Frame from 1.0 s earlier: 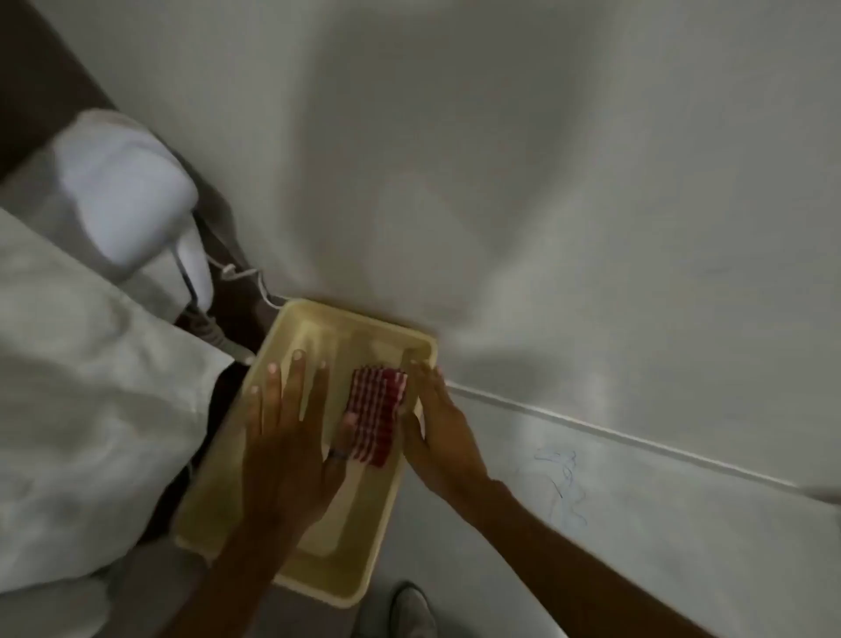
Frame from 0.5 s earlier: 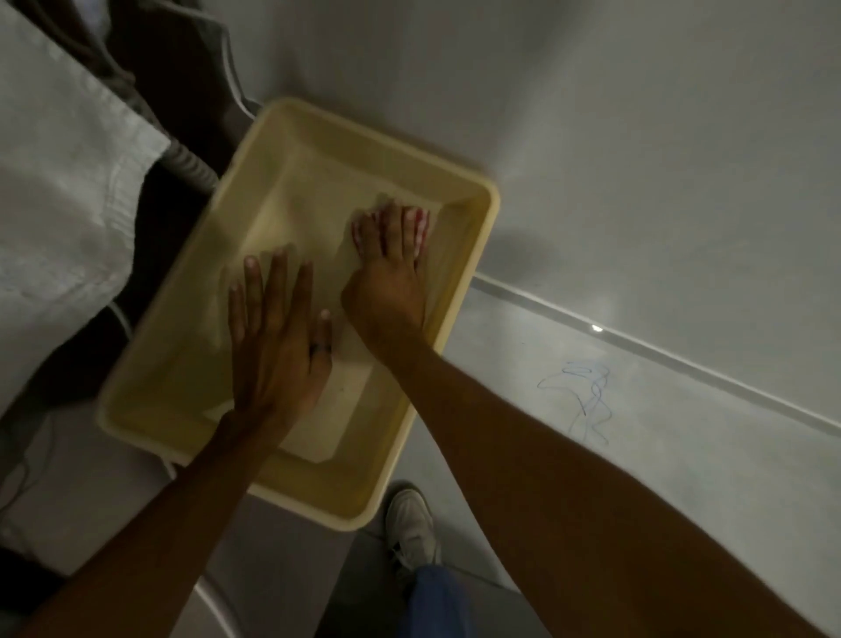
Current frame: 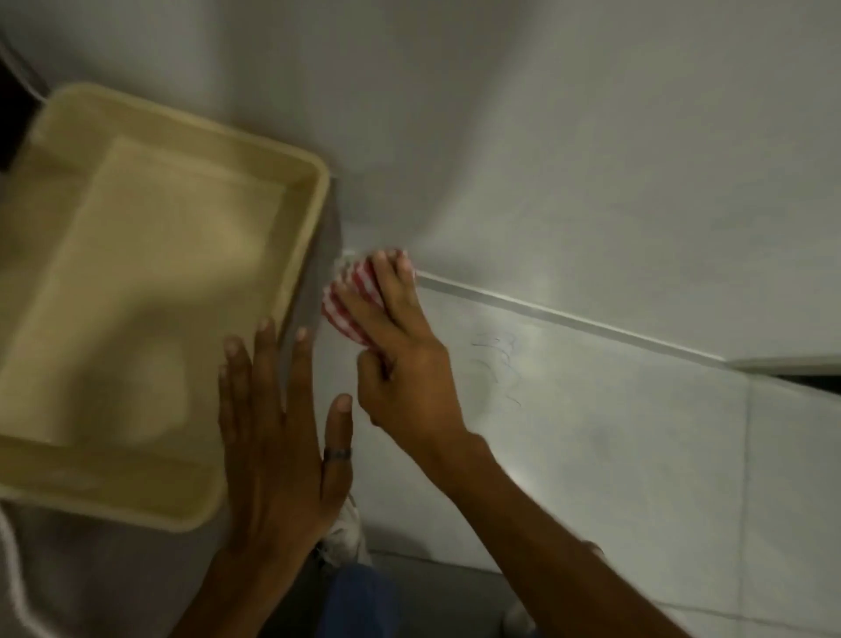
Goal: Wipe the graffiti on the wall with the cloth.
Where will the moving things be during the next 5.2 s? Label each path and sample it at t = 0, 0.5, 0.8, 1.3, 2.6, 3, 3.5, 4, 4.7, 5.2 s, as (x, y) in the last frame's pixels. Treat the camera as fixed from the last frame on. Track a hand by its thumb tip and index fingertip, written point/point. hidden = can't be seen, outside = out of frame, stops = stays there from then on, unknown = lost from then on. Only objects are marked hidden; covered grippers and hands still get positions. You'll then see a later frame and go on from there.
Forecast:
red and white checkered cloth: (365, 297) (539, 451) (530, 410) (531, 372) (457, 347) (470, 358) (473, 393) (505, 333) (538, 381) (488, 370)
left hand: (337, 392)/(287, 326) (480, 459)/(462, 419) (457, 411)/(440, 382) (444, 394)/(425, 369) stops
right hand: (377, 350)/(350, 284) (546, 479)/(528, 441) (533, 432)/(520, 407) (508, 378)/(526, 356) (453, 355)/(454, 328) (460, 371)/(460, 344) (462, 409)/(464, 381) (488, 336)/(501, 315) (525, 391)/(529, 367) (478, 396)/(479, 359)

